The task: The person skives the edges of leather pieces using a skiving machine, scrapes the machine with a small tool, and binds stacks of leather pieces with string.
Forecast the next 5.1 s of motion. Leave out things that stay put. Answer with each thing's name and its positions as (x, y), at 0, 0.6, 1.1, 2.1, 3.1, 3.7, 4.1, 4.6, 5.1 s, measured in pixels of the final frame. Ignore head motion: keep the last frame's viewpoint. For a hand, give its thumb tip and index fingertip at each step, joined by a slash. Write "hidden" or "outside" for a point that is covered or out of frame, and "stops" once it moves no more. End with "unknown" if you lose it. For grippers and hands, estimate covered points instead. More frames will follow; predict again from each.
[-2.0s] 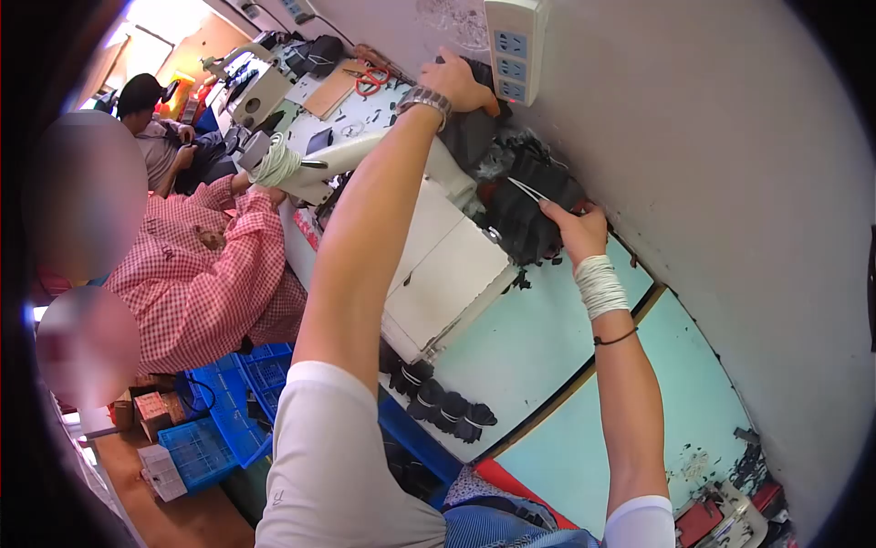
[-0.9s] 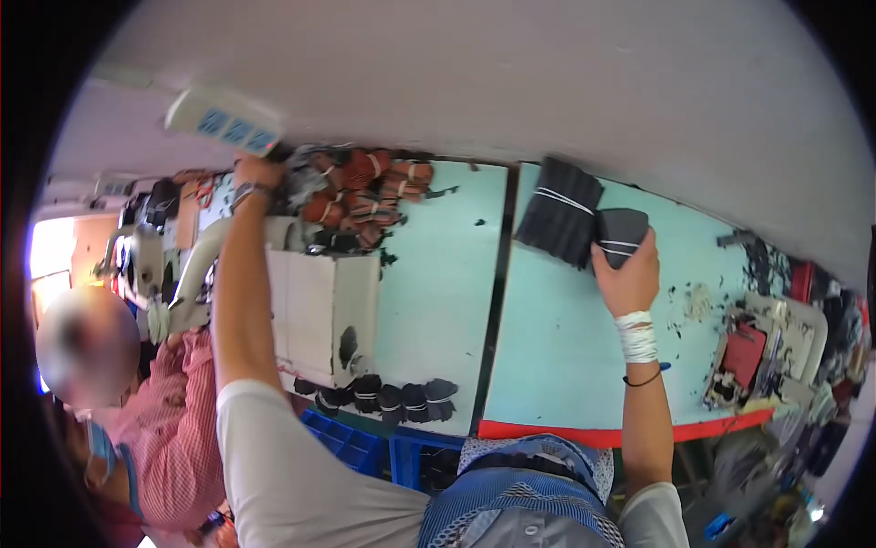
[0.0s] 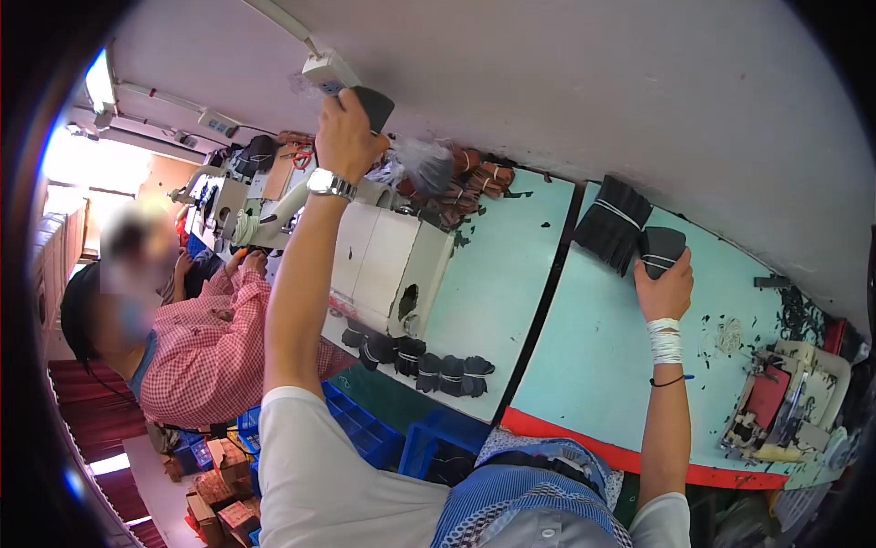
stack of black leather pieces: (661, 251) (661, 250) (678, 344) outside (621, 405) (612, 408) (594, 405) stops
tied bundle of dark grey leather pieces: (370, 110) (371, 113) (557, 219) stops
white elastic string: (660, 260) (658, 259) (678, 344) (686, 538) hidden hidden hidden hidden hidden
left hand: (374, 130)/(350, 98) (393, 121)/(350, 84) (619, 324)/(597, 257) outside/(680, 521) (635, 398)/(594, 391) (623, 409)/(584, 384) (595, 409)/(567, 394) (594, 397)/(563, 396) (591, 393)/(560, 392)
right hand: (642, 263)/(688, 248) (642, 260)/(686, 243) (679, 351)/(705, 329) (703, 511)/(699, 501) (639, 406)/(636, 404) (629, 425)/(632, 409) (597, 419)/(614, 396) (604, 411)/(606, 413) (597, 406)/(605, 405)

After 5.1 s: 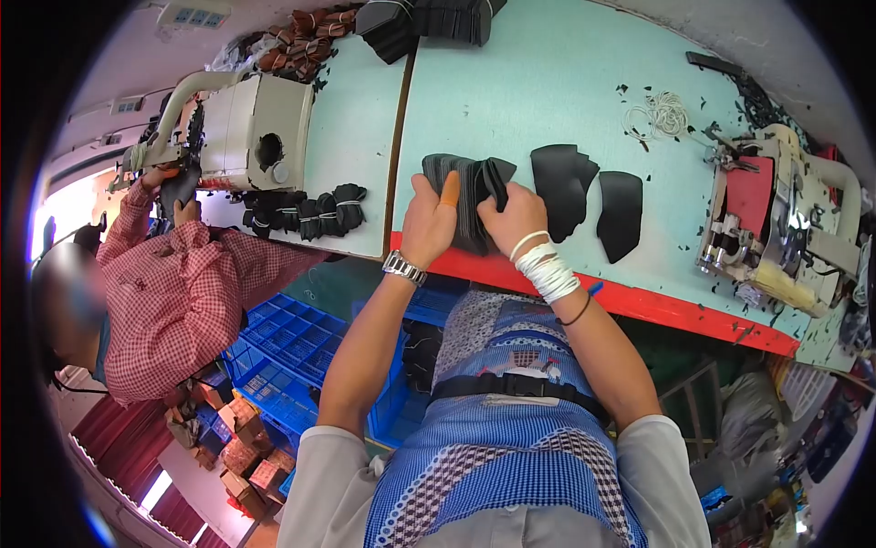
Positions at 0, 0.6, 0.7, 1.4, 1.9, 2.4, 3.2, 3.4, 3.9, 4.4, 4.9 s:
stack of black leather pieces: (468, 197) (464, 197) (464, 199) (446, 203) (472, 224) (494, 218) (446, 255) (482, 242) (512, 233) (504, 216) (538, 207)
pile of black leather pieces: (563, 186) (563, 186) (563, 186) (559, 171) (548, 168) stops
left hand: (461, 180)/(430, 192) (462, 194)/(445, 200) (462, 196)/(459, 201) (445, 208)/(410, 204) (468, 187)/(494, 174) (503, 197)/(500, 151) (453, 233)/(463, 217) (464, 199)/(490, 174) (509, 184)/(507, 153) (505, 170)/(512, 165) (548, 173)/(556, 169)
right hand: (481, 200)/(500, 203) (468, 220)/(499, 198) (468, 220)/(501, 195) (539, 204)/(548, 170) (497, 204)/(493, 220) (594, 207)/(616, 188) (494, 216)/(498, 193) (498, 218)/(491, 218) (539, 216)/(548, 194) (508, 219)/(506, 220) (570, 206)/(575, 191)

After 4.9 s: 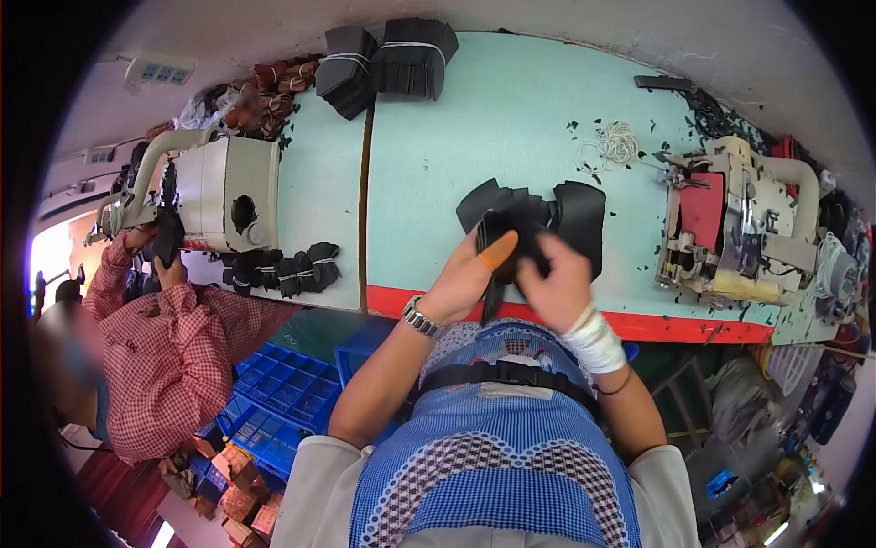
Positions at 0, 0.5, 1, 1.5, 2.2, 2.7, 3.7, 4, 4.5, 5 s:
stack of black leather pieces: (498, 260) (573, 221) (571, 221) (529, 227) (544, 334) (701, 358) (731, 323) (742, 329) (735, 321) (754, 320)
pile of black leather pieces: (504, 208) (517, 198) (485, 203) (517, 207) (559, 213) stops
left hand: (504, 231)/(512, 223) (538, 235)/(507, 231) (479, 235)/(448, 193) (530, 266)/(490, 196) (573, 362)/(595, 287) (716, 371)/(720, 311) (751, 286)/(737, 284) (755, 290)/(741, 279) (741, 280)/(728, 273) (768, 298)/(756, 287)
right hand: (527, 257)/(531, 240) (564, 234)/(564, 224) (564, 239)/(587, 204) (538, 254)/(537, 228) (597, 316)/(546, 292) (711, 377)/(676, 346) (737, 330)/(726, 329) (754, 322)/(744, 317) (750, 321)/(740, 317) (759, 327)/(751, 314)

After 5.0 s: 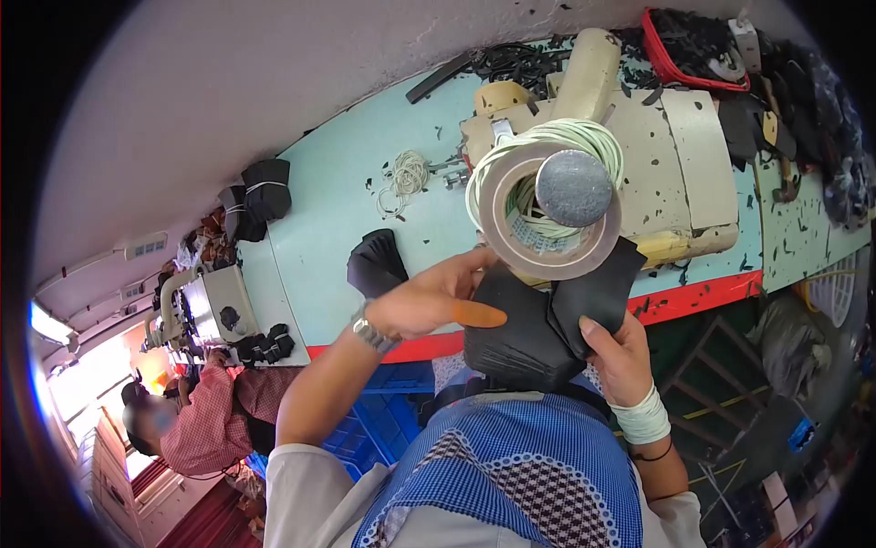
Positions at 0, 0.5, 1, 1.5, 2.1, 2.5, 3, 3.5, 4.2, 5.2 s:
stack of black leather pieces: (545, 321) (527, 321) (526, 318) (544, 313) (560, 306) (561, 309) (556, 311) (570, 307) (577, 304) (822, 204)
left hand: (509, 293)/(530, 274) (501, 277)/(504, 275) (498, 270)/(502, 269) (507, 270)/(518, 281) (511, 273)/(517, 248) (512, 280)/(512, 256) (503, 288)/(510, 261) (508, 301)/(517, 309) (524, 288)/(511, 295) (414, 258)/(412, 248)
right hand: (586, 321)/(576, 303) (569, 317)/(563, 301) (566, 322)/(560, 304) (578, 322)/(575, 299) (583, 321)/(586, 289) (580, 323)/(590, 285) (582, 318)/(603, 283) (591, 320)/(617, 288) (589, 325)/(620, 290) (814, 246)/(825, 204)

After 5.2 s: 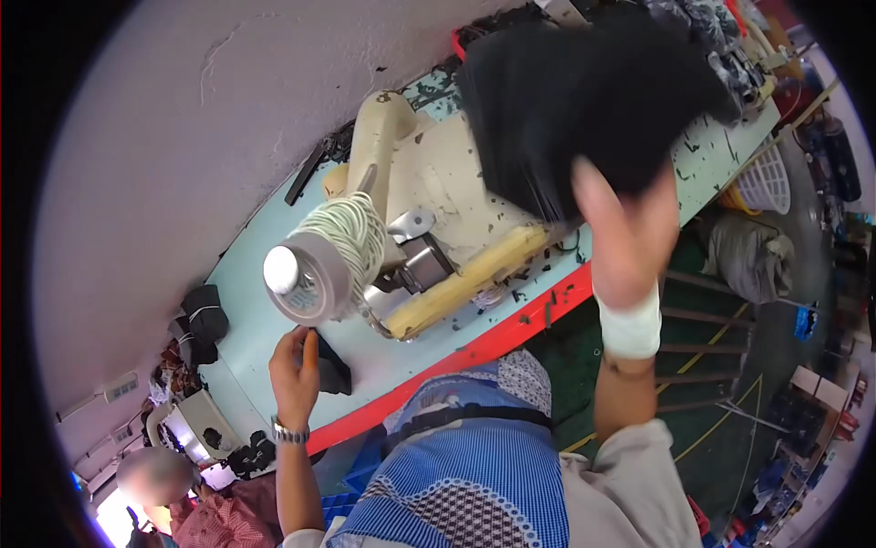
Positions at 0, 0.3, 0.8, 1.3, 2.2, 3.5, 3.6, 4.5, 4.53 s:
stack of black leather pieces: (589, 116) (603, 348) (505, 403) (435, 466) (416, 350) (406, 353) (417, 352) (404, 351) (397, 353)
left hand: (316, 338)/(314, 330) (464, 398)/(456, 380) (506, 416)/(514, 367) (343, 430)/(413, 408) (388, 344)/(403, 327) (362, 306)/(384, 321) (383, 320)/(395, 338) (368, 316)/(384, 326) (363, 314)/(382, 325)
right hand: (592, 163)/(604, 113) (614, 368)/(613, 343) (546, 379)/(545, 377) (453, 478)/(418, 439) (453, 351)/(448, 342) (451, 316)/(447, 310) (456, 306)/(453, 299) (445, 314)/(443, 303) (446, 314)/(444, 304)

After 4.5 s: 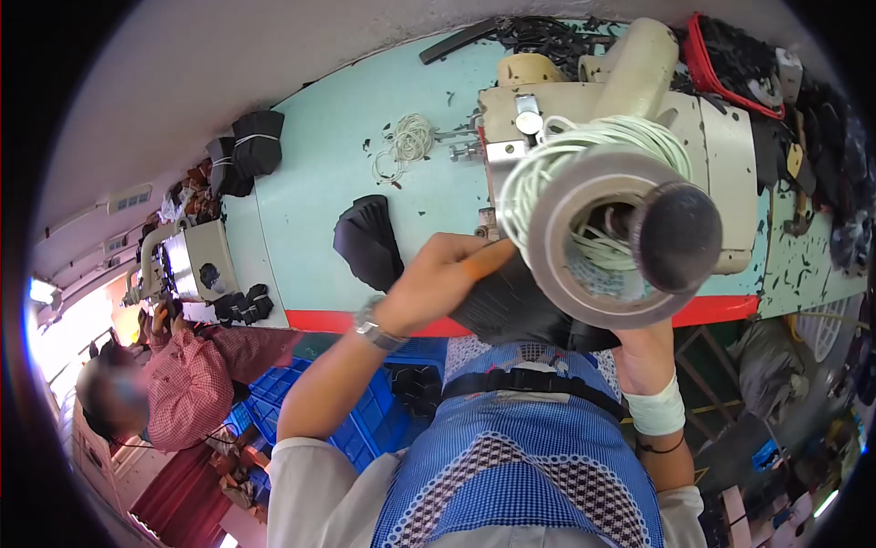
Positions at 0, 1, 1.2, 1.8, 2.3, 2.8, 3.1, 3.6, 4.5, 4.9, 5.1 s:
stack of black leather pieces: (520, 312) (565, 332) (533, 323) (571, 321) (565, 329) (530, 315) (533, 312) (590, 325) (571, 321) (617, 328) (734, 234)
left hand: (512, 251)/(516, 269) (524, 305)/(533, 260) (512, 275)/(521, 265) (503, 265)/(505, 237) (508, 269)/(517, 248) (507, 252)/(515, 283) (513, 254)/(523, 253) (508, 265)/(520, 266) (510, 258)/(520, 268) (604, 326)/(605, 295) (627, 373)/(632, 308)
right hand: (598, 301)/(593, 283) (576, 356)/(570, 316) (573, 314)/(561, 295) (610, 302)/(605, 280) (614, 300)/(614, 274) (607, 302)/(615, 270) (614, 295)/(621, 266) (618, 296)/(628, 267) (625, 294)/(634, 264) (614, 343)/(638, 271) (703, 265)/(763, 206)

